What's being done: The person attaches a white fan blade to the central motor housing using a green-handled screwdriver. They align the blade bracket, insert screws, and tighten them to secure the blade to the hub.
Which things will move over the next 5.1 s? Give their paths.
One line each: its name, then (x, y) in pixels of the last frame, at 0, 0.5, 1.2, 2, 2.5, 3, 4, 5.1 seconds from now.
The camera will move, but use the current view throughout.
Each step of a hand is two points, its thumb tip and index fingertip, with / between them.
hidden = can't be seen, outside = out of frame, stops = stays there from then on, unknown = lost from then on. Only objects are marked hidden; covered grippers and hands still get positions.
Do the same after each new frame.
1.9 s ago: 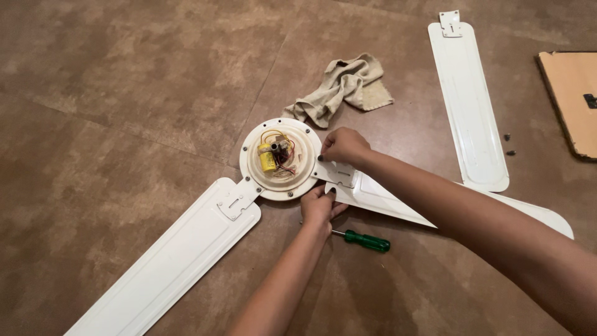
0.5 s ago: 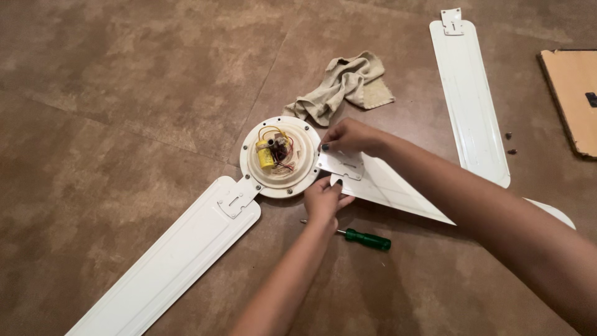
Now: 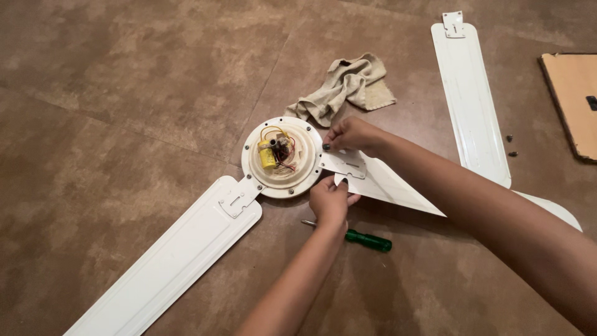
white fan blade: (434, 198) (445, 198) (452, 193) stops
left hand: (344, 181)/(345, 177) (336, 183)/(338, 176) (339, 187)/(340, 181) (340, 190)/(340, 179) (340, 185)/(338, 173) (342, 182)/(342, 169) (339, 186)/(338, 175) (339, 194)/(335, 179)
right hand: (328, 149)/(326, 147) (323, 149)/(321, 145) (326, 152)/(328, 149) (335, 160)/(323, 151) (331, 154)/(320, 149) (328, 149)/(321, 143) (332, 155)/(323, 147) (326, 154)/(321, 150)

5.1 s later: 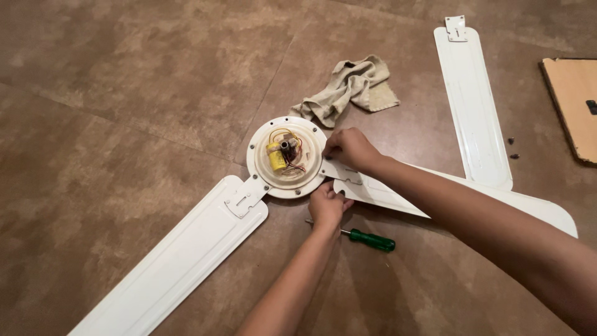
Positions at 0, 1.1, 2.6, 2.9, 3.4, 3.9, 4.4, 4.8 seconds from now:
green-handled screwdriver: (364, 238) (364, 238) (351, 140) (349, 139) (341, 139) (335, 140) stops
white fan blade: (455, 199) (477, 225) stops
small dark screw: (326, 156) (328, 169) stops
left hand: (342, 196)/(338, 181) (304, 203)/(305, 194) (310, 198)/(315, 180) stops
right hand: (331, 156)/(325, 152) (343, 193)/(343, 187) (348, 143)/(353, 125) (347, 142)/(350, 123) (345, 133)/(336, 111) (330, 133)/(340, 118) (340, 135)/(328, 120) (333, 136)/(335, 123)

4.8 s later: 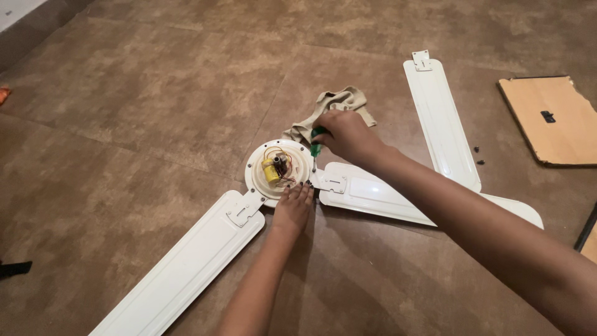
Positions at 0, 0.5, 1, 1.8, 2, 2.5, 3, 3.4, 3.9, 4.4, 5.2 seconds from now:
green-handled screwdriver: (316, 145) (317, 146) (324, 139) (319, 141) (319, 143) (315, 149) (324, 143) (332, 139) (360, 130) (340, 181) (349, 183)
left hand: (306, 204)/(309, 187) (306, 204)/(310, 187) (305, 202)/(309, 185) (304, 204)/(309, 184) (304, 203)/(308, 184) (303, 204)/(309, 185) (304, 204)/(308, 186) (304, 202)/(308, 184) (297, 213)/(305, 195) (299, 196)/(303, 174) (298, 194)/(304, 175)
right hand: (315, 140)/(316, 130) (312, 139)/(326, 133) (325, 132)/(326, 118) (322, 137)/(315, 129) (322, 140)/(316, 132) (315, 147)/(318, 135) (325, 136)/(330, 130) (335, 127)/(344, 124) (376, 95)/(363, 106) (342, 211)/(320, 162) (349, 210)/(329, 165)

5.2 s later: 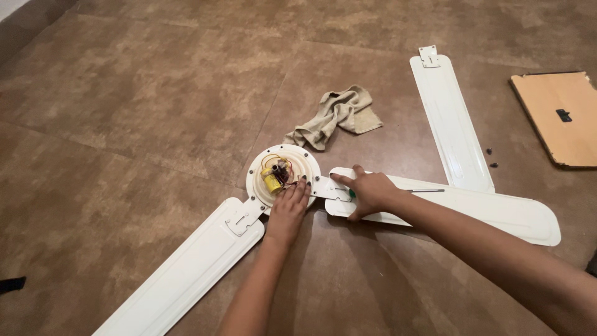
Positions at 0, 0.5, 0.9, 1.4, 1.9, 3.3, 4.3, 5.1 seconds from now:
green-handled screwdriver: (354, 193) (353, 193) (350, 193) (345, 158) (333, 148) (326, 164) (326, 164) (330, 169)
left hand: (300, 205)/(307, 184) (299, 203)/(307, 184) (299, 204)/(312, 188) (301, 204)/(309, 191) (301, 203)/(309, 192) (299, 208)/(310, 193) (306, 210)/(313, 195) (306, 207)/(315, 195)
right hand: (355, 222)/(332, 174) (353, 222)/(333, 174) (350, 222)/(331, 172) (349, 172)/(343, 156) (335, 151)/(330, 139) (331, 156)/(321, 155) (338, 158)/(339, 158) (341, 166)/(342, 161)

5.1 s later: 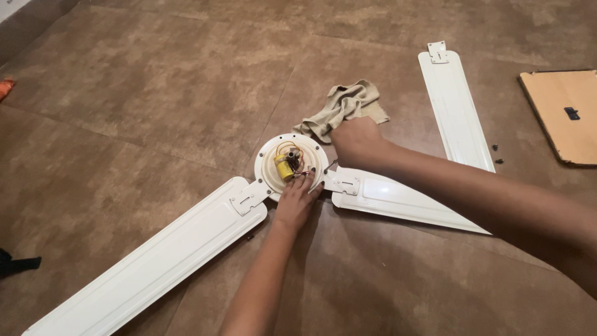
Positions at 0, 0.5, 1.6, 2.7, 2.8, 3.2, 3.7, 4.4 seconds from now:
green-handled screwdriver: (337, 159) (340, 150) (333, 145) (327, 139) (328, 137) (331, 142) (331, 134) (331, 296)
right hand: (348, 155)/(349, 151) (350, 143)/(351, 143) (342, 142)/(324, 135) (335, 136)/(316, 126) (343, 132)/(312, 121) (326, 138)/(340, 120) (343, 122)/(323, 116) (336, 261)/(321, 262)

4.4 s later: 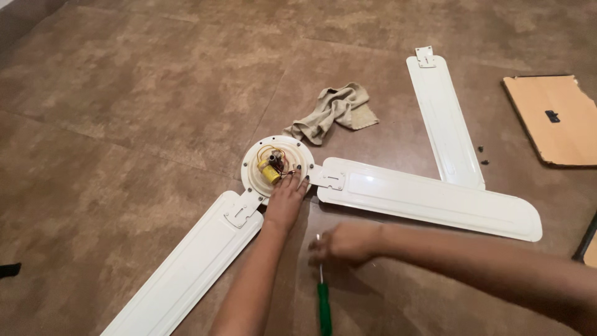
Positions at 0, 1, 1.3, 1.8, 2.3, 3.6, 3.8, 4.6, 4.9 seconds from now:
green-handled screwdriver: (324, 297) (302, 246) (315, 227) (341, 165) (342, 142) (329, 143) (329, 141) (319, 143) (318, 138)
right hand: (328, 261)/(313, 263) (316, 245)/(311, 238) (328, 237)/(322, 225) (341, 175)/(341, 155) (341, 142)/(345, 133) (322, 138)/(337, 135) (321, 137)/(336, 133) (317, 138)/(311, 125) (314, 134)/(314, 120)

